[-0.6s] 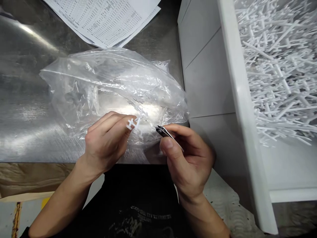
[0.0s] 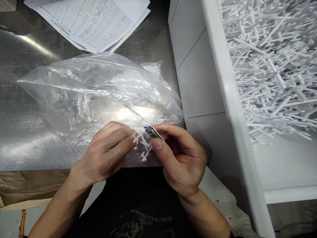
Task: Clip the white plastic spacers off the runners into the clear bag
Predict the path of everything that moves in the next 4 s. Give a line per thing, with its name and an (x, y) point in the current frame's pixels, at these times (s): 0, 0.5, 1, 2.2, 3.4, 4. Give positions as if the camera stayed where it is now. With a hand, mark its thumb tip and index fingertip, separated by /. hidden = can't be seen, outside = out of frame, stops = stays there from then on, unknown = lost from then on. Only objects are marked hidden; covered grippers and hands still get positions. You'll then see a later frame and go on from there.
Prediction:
metal nail clipper: (156, 134) (158, 130) (155, 139) (159, 142) (156, 144) (156, 141)
white plastic runner with spacers: (143, 142) (145, 139) (144, 139) (137, 132) (136, 127) (139, 126)
left hand: (127, 142)/(139, 146) (134, 140)/(136, 148) (129, 138)/(136, 148) (128, 134)/(134, 136) (129, 132)/(133, 132) (131, 130)/(137, 133)
right hand: (148, 139)/(150, 127) (153, 128)/(151, 127) (144, 142)/(145, 133) (151, 141)/(152, 136) (145, 146)/(147, 137) (148, 139)/(147, 136)

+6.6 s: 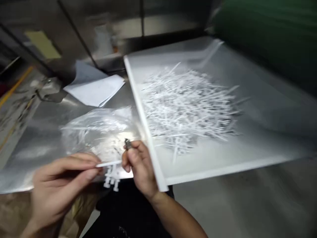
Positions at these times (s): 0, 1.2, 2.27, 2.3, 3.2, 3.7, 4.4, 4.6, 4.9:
metal nail clipper: (129, 145) (119, 149) (122, 147) (121, 149) (117, 150) (124, 151) (124, 154) (125, 152) (121, 158)
white plastic runner with spacers: (112, 172) (115, 156) (117, 155) (117, 155) (118, 155) (115, 151) stops
right hand: (126, 149)/(124, 149) (115, 153)/(117, 150) (117, 149)/(120, 148) (116, 150)/(119, 149) (113, 151)/(114, 151) (121, 154)/(123, 151) (121, 155)/(121, 154) (122, 156)/(122, 152) (118, 162)/(118, 156)

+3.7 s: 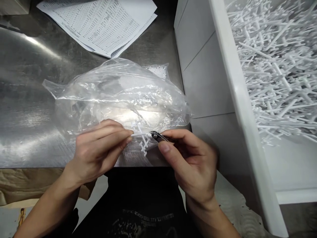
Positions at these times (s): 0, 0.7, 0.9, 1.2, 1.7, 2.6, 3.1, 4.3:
metal nail clipper: (161, 138) (159, 140) (161, 139) (156, 148) (156, 146) (165, 137) (158, 132) (156, 131)
white plastic runner with spacers: (142, 135) (141, 134) (141, 130) (141, 131) (141, 130) (143, 136) (145, 140) (148, 138)
left hand: (129, 139)/(137, 137) (127, 139)/(134, 134) (129, 137)/(137, 133) (129, 136)/(137, 132) (128, 137)/(139, 137) (128, 138)/(137, 143) (128, 142)/(141, 143) (129, 139)/(140, 141)
right hand: (156, 141)/(160, 138) (153, 142)/(153, 140) (154, 142)/(156, 139) (150, 152)/(154, 146) (150, 148)/(151, 144) (157, 141)/(163, 130) (150, 135)/(152, 126) (149, 131)/(151, 132)

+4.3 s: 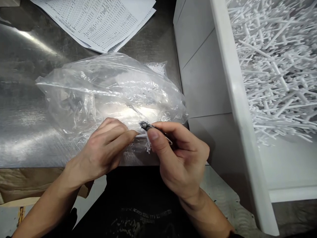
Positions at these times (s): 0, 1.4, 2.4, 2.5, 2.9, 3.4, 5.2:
metal nail clipper: (153, 130) (161, 140) (159, 148) (158, 148) (159, 141) (160, 135) (151, 145)
white plastic runner with spacers: (146, 137) (140, 134) (138, 129) (138, 129) (141, 126) (142, 123) hidden
left hand: (126, 138)/(137, 140) (125, 138)/(134, 143) (127, 136)/(136, 137) (126, 136)/(136, 137) (126, 134)/(137, 137) (129, 131)/(135, 132) (270, 94)/(262, 69)
right hand: (146, 130)/(148, 132) (152, 140)/(155, 133) (148, 150)/(152, 141) (148, 150)/(152, 140) (150, 140)/(151, 136) (154, 133)/(154, 133) (137, 154)/(148, 137)

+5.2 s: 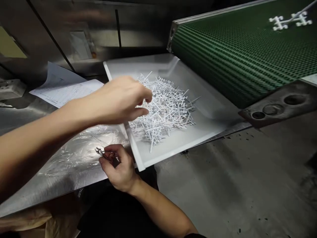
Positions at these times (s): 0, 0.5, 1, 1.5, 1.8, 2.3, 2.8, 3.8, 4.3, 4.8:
metal nail clipper: (105, 155) (103, 160) (112, 151) (101, 144) (87, 150) (111, 144) (103, 149) (104, 149) (104, 149) (108, 145)
white plastic runner with spacers: hidden hidden hidden (94, 170) (80, 171) (93, 154) (98, 158) (101, 159) (102, 159) (104, 155)
left hand: (141, 116)/(136, 109) (143, 102)/(142, 105) unknown
right hand: (94, 161)/(103, 151) (90, 172)/(97, 156) (104, 155)/(111, 149) (93, 148)/(103, 144) (85, 155)/(88, 147) (109, 147)/(109, 142) (99, 153)/(100, 146) (101, 153)/(101, 147) (101, 153)/(101, 147) (104, 146)/(104, 146)

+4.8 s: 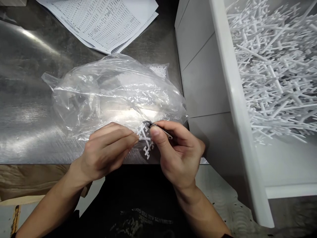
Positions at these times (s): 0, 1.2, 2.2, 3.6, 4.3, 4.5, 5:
metal nail clipper: (158, 128) (152, 130) (157, 138) (159, 132) (166, 126) (164, 123) (163, 121)
white plastic runner with spacers: (146, 139) (145, 136) (138, 134) (145, 118) (150, 130) (150, 133) (150, 131)
left hand: (133, 142)/(138, 143) (131, 137)/(142, 141) (129, 138)/(131, 137) (132, 120)/(138, 124) (131, 129)/(145, 130) (132, 132)/(146, 134) (132, 131)/(146, 134)
right hand: (150, 127)/(151, 127) (144, 128)/(146, 129) (153, 144)/(156, 133) (155, 133)/(155, 128) (162, 129)/(166, 123) (160, 126)/(163, 121) (159, 122)/(160, 119)

